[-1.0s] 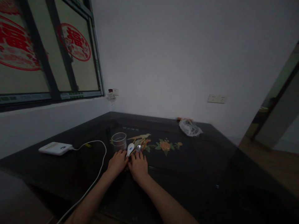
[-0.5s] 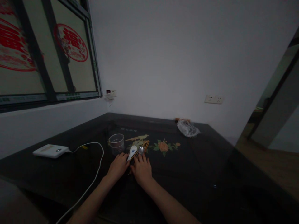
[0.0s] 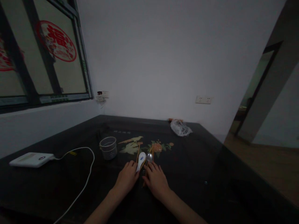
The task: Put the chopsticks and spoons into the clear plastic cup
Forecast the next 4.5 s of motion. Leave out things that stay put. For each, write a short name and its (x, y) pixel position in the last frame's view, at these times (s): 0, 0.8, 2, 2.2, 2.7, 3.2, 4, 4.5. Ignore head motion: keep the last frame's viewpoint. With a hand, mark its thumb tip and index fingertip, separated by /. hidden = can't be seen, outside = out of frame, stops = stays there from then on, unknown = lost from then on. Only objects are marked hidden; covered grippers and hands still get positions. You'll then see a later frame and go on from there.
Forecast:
white ceramic soup spoon: (141, 161) (164, 170) (168, 173) (168, 172) (168, 173) (168, 178) stops
metal spoon: (150, 158) (172, 167) (177, 168) stops
bunch of wooden chopsticks: (150, 156) (173, 173) (175, 170) (175, 170) (174, 170) (177, 187) stops
left hand: (138, 171)/(139, 167) (162, 185)/(163, 178) (166, 188)/(169, 177) (165, 189)/(168, 176) (164, 194)/(169, 181) (119, 166)/(121, 158) (97, 149)/(97, 145) (108, 153)/(110, 146)
right hand: (144, 176)/(143, 166) (171, 191)/(166, 176) (177, 187)/(170, 178) (178, 187)/(170, 178) (177, 184)/(172, 179) (162, 178)/(158, 171) (112, 158)/(120, 145) (114, 158)/(119, 144)

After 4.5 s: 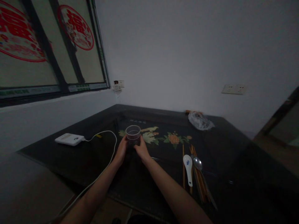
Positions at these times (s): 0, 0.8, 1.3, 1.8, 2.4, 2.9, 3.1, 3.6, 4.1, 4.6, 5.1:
clear plastic cup: (133, 136) (179, 144) (177, 149) (176, 151) (178, 154) stops
bunch of wooden chopsticks: (198, 176) (198, 176) (198, 176) (198, 176) (198, 176) (198, 176) (198, 176) (198, 176) (203, 179) stops
left hand: (128, 140)/(130, 134) (171, 147)/(173, 142) (168, 149)/(170, 146) (167, 150)/(169, 148) (170, 151)/(171, 150) (171, 152)/(172, 149) (170, 151)/(172, 148) (163, 140)/(162, 135) (198, 201)/(205, 202) (195, 194)/(199, 196) (193, 192)/(196, 193)
right hand: (135, 145)/(137, 132) (184, 155)/(182, 143) (183, 160)/(181, 148) (182, 163)/(181, 150) (184, 166)/(183, 154) (184, 166)/(183, 154) (185, 166)/(183, 154) (195, 155)/(193, 152) (192, 160)/(196, 158) (192, 162)/(192, 159) (191, 161)/(193, 157)

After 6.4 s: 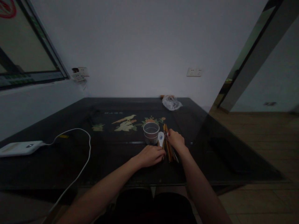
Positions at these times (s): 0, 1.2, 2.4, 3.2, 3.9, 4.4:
pair of wooden chopsticks: hidden hidden (159, 138) (162, 135) (163, 134) (165, 133)
left hand: (162, 156)/(164, 157) (161, 153)/(162, 152) (157, 150)/(154, 153) (158, 148)/(155, 152) (159, 148)/(156, 151) (161, 148)/(159, 152)
right hand: (167, 134)/(169, 135) (163, 135)/(164, 133) (166, 135)/(165, 134) (164, 135)/(163, 135) (166, 126)/(166, 132) (164, 127)/(169, 126)

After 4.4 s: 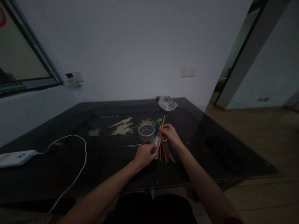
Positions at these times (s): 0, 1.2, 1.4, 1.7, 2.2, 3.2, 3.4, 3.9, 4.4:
bunch of wooden chopsticks: (165, 151) (164, 144) (165, 144) (165, 144) (164, 137) (164, 149) stops
pair of wooden chopsticks: (161, 134) (167, 137) (168, 138) (171, 139) (177, 144) (172, 128) (164, 129) (152, 130) (154, 135)
left hand: (157, 149)/(155, 153) (169, 172)/(177, 162) (169, 171)/(176, 161) (169, 170)/(177, 160) (175, 154)/(176, 145) (172, 140)/(173, 139) (163, 139)/(165, 140) (154, 143)/(156, 144) (155, 144)/(156, 146)
right hand: (159, 128)/(164, 127) (164, 133)/(165, 128) (165, 133)/(166, 128) (171, 133)/(170, 128) (174, 134)/(174, 130) (170, 125)/(167, 120) (162, 128)/(159, 124) (150, 133)/(148, 130) (151, 136)/(151, 135)

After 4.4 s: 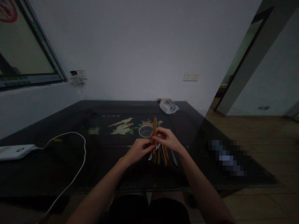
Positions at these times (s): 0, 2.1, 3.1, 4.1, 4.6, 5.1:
pair of wooden chopsticks: (155, 137) (155, 105) (150, 119) (148, 120) (149, 120) (151, 120)
left hand: (155, 146)/(155, 148) (151, 147)/(145, 133) stops
right hand: (152, 138)/(152, 137) (152, 106)/(153, 106) (147, 120)/(149, 121) (145, 123)/(147, 125) (147, 121)/(150, 124) (148, 121)/(150, 120)

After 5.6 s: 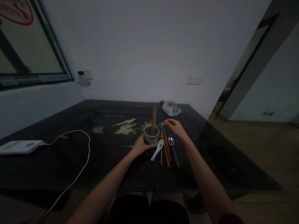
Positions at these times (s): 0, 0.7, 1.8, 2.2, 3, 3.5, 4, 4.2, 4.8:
clear plastic cup: (151, 136) (151, 137) (160, 134) stops
bunch of wooden chopsticks: (166, 148) (166, 148) (169, 150) (170, 151) (170, 153) stops
pair of wooden chopsticks: hidden hidden hidden hidden (169, 141) (169, 140) (175, 137) (175, 136) (175, 132)
left hand: (154, 146)/(150, 135) (153, 142)/(147, 128) (169, 144)/(168, 143) (169, 144)/(168, 144) unknown
right hand: (165, 122)/(164, 123) (173, 129)/(172, 132) (171, 141)/(174, 146) (170, 141)/(174, 146) (171, 141)/(174, 146) (168, 136)/(170, 142) (172, 131)/(175, 136) (173, 130)/(175, 134) (174, 131)/(173, 133)

